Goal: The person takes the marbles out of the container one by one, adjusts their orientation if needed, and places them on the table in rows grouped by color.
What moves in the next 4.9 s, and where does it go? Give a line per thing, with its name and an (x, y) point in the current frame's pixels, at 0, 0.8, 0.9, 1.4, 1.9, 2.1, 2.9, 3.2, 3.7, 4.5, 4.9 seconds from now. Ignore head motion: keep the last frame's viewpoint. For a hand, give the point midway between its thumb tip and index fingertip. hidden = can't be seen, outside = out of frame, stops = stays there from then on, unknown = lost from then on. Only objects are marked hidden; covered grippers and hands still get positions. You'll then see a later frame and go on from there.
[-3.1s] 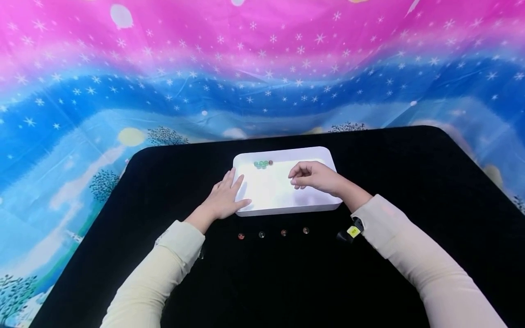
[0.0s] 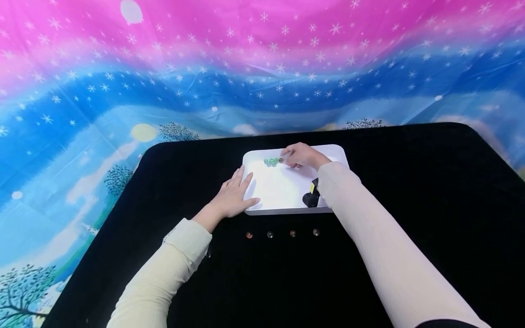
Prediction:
reddish-brown glass marble: (281, 160) (282, 160) (282, 161) (283, 164) (285, 166) (285, 166) (284, 162) (288, 163) (297, 170) (314, 187) (321, 198)
right hand: (285, 159) (284, 163) (285, 163) (286, 167) (287, 169) (287, 168) (286, 162) (290, 163) (300, 171) (317, 188) (323, 198)

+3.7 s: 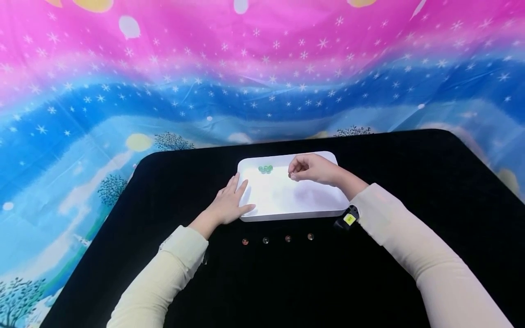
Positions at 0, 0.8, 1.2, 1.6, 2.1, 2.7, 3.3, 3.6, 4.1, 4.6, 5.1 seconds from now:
reddish-brown glass marble: (290, 175) (307, 190) (313, 201) (321, 215) (326, 229) (331, 235) stops
right hand: (293, 176) (310, 192) (316, 202) (324, 217) (329, 232) (334, 238) (337, 238) (337, 238) (336, 239) (336, 238) (339, 229)

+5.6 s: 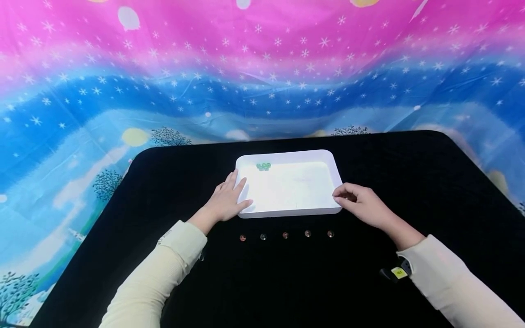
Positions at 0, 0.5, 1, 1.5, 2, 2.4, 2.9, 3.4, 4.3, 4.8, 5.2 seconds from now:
right hand: (336, 198) (332, 181) (327, 175) (327, 180) unknown

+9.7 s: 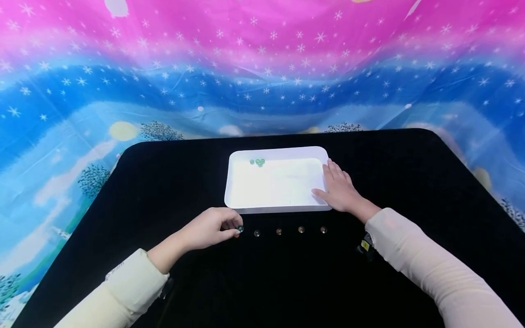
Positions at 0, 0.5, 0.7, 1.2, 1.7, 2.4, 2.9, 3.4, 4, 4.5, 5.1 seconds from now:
green glass marble: (240, 229) (238, 245) (237, 252) (237, 260) stops
left hand: (242, 231) (239, 248) (238, 254) (236, 262) (237, 263) (242, 250) (245, 226) (244, 204) (249, 184) (254, 176) (256, 170)

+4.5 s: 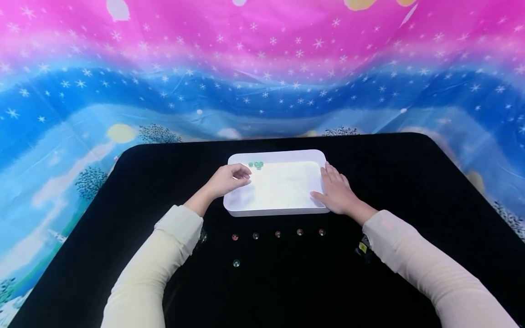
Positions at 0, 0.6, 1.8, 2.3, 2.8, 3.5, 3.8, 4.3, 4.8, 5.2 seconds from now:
left hand: (253, 178) (255, 172) (259, 168) (261, 168) (261, 167) (260, 168) (260, 169) (259, 171) (259, 173) (263, 175)

